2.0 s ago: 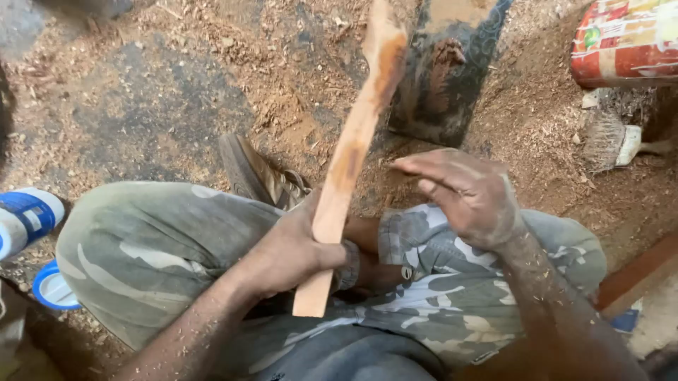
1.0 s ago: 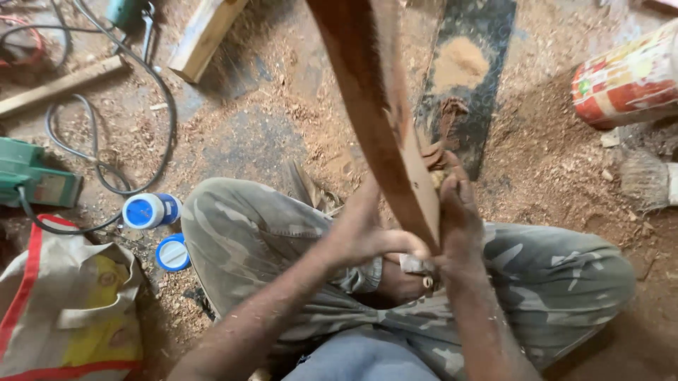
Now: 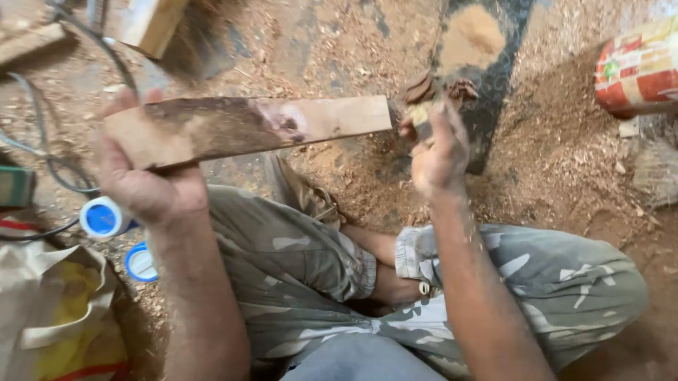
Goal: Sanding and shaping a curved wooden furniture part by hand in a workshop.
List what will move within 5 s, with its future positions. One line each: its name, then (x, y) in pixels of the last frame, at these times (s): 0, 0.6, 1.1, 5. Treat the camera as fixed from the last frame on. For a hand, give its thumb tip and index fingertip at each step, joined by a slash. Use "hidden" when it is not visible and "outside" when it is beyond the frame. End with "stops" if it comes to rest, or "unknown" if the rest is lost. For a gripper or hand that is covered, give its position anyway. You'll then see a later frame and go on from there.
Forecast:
small putty scraper with brown filler: (422, 109) (342, 132) (342, 122) (368, 127)
left hand: (82, 131)/(116, 104) (110, 131)/(128, 123) (113, 129)/(127, 116) unknown
right hand: (438, 108)/(440, 82) (358, 146)/(346, 137) (366, 136)/(354, 125) (376, 136)/(373, 128)

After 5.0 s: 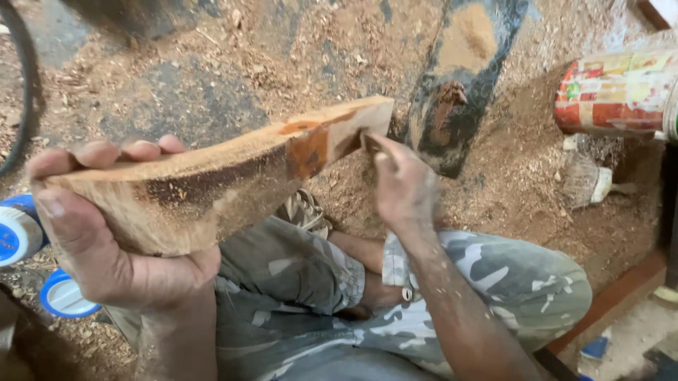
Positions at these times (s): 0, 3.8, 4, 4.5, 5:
small putty scraper with brown filler: (370, 144) (356, 139) (335, 156) (341, 156) (352, 158)
right hand: (382, 159)/(372, 144) (372, 155)/(365, 131) (367, 171)/(344, 152) (365, 161)/(344, 153) (391, 173)/(358, 160)

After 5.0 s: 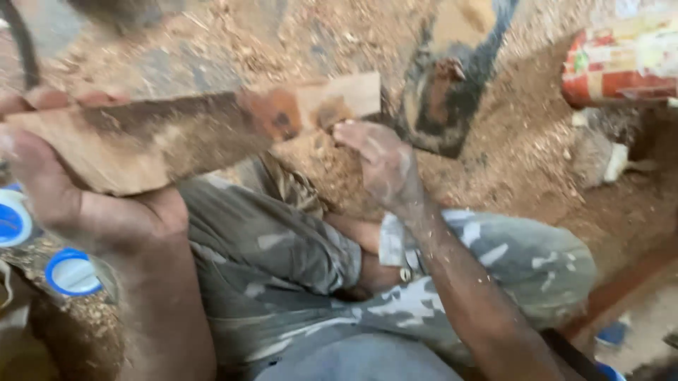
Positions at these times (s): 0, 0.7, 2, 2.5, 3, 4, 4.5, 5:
curved wooden furniture leg: (207, 131) (206, 134) (204, 133) (207, 133) (206, 136) (213, 133) (223, 137) (254, 171)
small putty scraper with brown filler: (335, 129) (461, 139) (448, 134) (448, 134) (448, 134) (448, 134) (465, 145) (385, 150)
left hand: (40, 157)/(52, 123) (30, 162)/(49, 129) (8, 166)/(25, 129) (22, 169)/(40, 137) (22, 169)/(45, 141) (51, 147)/(80, 118) (47, 154)/(64, 118) (77, 147)/(90, 116)
right hand: (379, 147)/(346, 137) (464, 139)/(460, 121) (354, 130)/(349, 126) (351, 129)/(339, 113) (329, 129)/(335, 110) (455, 124)/(463, 111) (464, 154)/(481, 146) (390, 144)/(380, 128)

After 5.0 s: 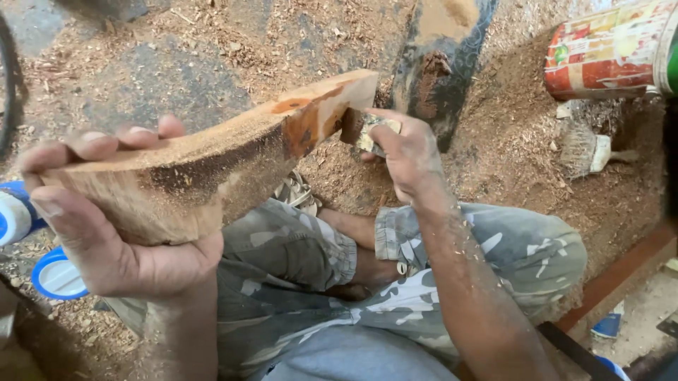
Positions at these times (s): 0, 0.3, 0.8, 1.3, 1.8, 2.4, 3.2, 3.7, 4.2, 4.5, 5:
curved wooden furniture leg: (238, 157) (247, 163) (252, 160) (241, 151) (238, 145) (232, 147) (225, 137) (222, 107) (215, 115) (202, 122) (191, 116)
small putty scraper with brown filler: (367, 130) (358, 131) (368, 131) (366, 131) (340, 127) (346, 128) (391, 121) (377, 131) (341, 135) (370, 142) (332, 102)
left hand: (52, 128)/(65, 97) (159, 145)/(166, 129) (160, 151)/(167, 135) (159, 155)/(165, 139) (160, 160)/(166, 144) (150, 168)/(156, 151) (35, 171)/(58, 133) outside/(38, 111) outside/(10, 93) outside/(12, 126) outside/(14, 111)
right hand: (375, 130)/(366, 115) (364, 126)/(354, 119) (376, 126)/(363, 115) (374, 125)/(365, 113) (352, 123)/(343, 106) (362, 125)/(348, 109) (388, 123)/(370, 104) (370, 133)/(369, 109) (344, 152)/(335, 124) (375, 155)/(361, 134) (357, 138)/(331, 121)

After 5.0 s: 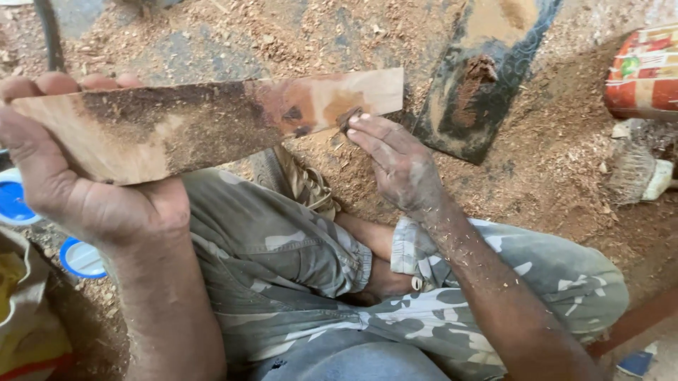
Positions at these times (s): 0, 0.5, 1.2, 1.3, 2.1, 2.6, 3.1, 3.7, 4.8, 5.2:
curved wooden furniture leg: (212, 122) (215, 124) (215, 132) (218, 135) (216, 136) (219, 134) (222, 137) (226, 128) (227, 102) (228, 100)
small putty scraper with brown filler: (351, 121) (351, 115) (360, 117) (361, 117) (351, 134) hidden hidden (351, 123) (323, 112) (326, 123)
left hand: (15, 141)/(46, 113) (150, 136)/(159, 121) (151, 154)/(160, 136) (152, 156)/(161, 139) (155, 158)/(164, 139) (150, 158)/(159, 137) (35, 136)/(64, 97) (17, 153)/(54, 110) outside/(20, 97) outside/(26, 92)
right hand: (380, 150)/(354, 131) (376, 145)/(350, 128) (393, 142)/(363, 131) (385, 141)/(361, 128) (381, 155)/(357, 140) (388, 144)/(367, 135) (393, 147)/(373, 133) (378, 148)/(356, 131) (342, 144)/(320, 120) (341, 157)/(320, 137)

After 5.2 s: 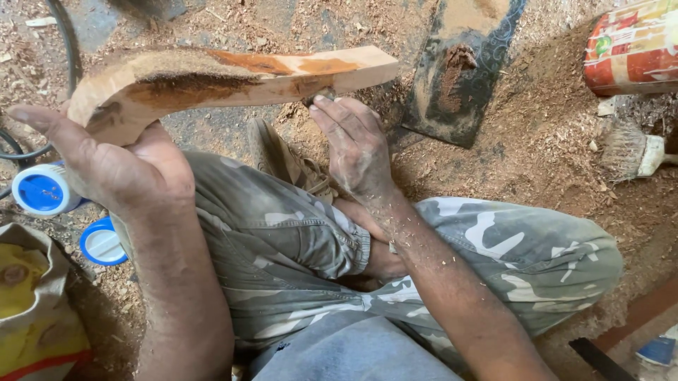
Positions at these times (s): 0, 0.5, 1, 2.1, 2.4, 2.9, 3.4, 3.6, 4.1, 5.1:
curved wooden furniture leg: (231, 79) (231, 78) (233, 78) (255, 123) (259, 177) (229, 103) (204, 76) (203, 75) (227, 94) outside
small putty scraper with brown filler: (320, 97) (321, 90) (308, 94) (399, 176) (437, 178) (429, 178) (411, 174) stops
left hand: (29, 131)/(59, 74) (27, 129)/(74, 77) (27, 128)/(80, 76) outside/(74, 84) outside/(120, 180) outside/(45, 89) outside outside/(5, 73) outside/(24, 81) (61, 2)/outside
right hand: (336, 131)/(315, 110) (337, 121)/(316, 100) (323, 126)/(311, 99) (406, 192)/(401, 166) (439, 191)/(436, 160) (438, 191)/(435, 161) (422, 188)/(419, 157) (419, 186)/(417, 156) (419, 185)/(419, 155) (416, 181)/(412, 157)

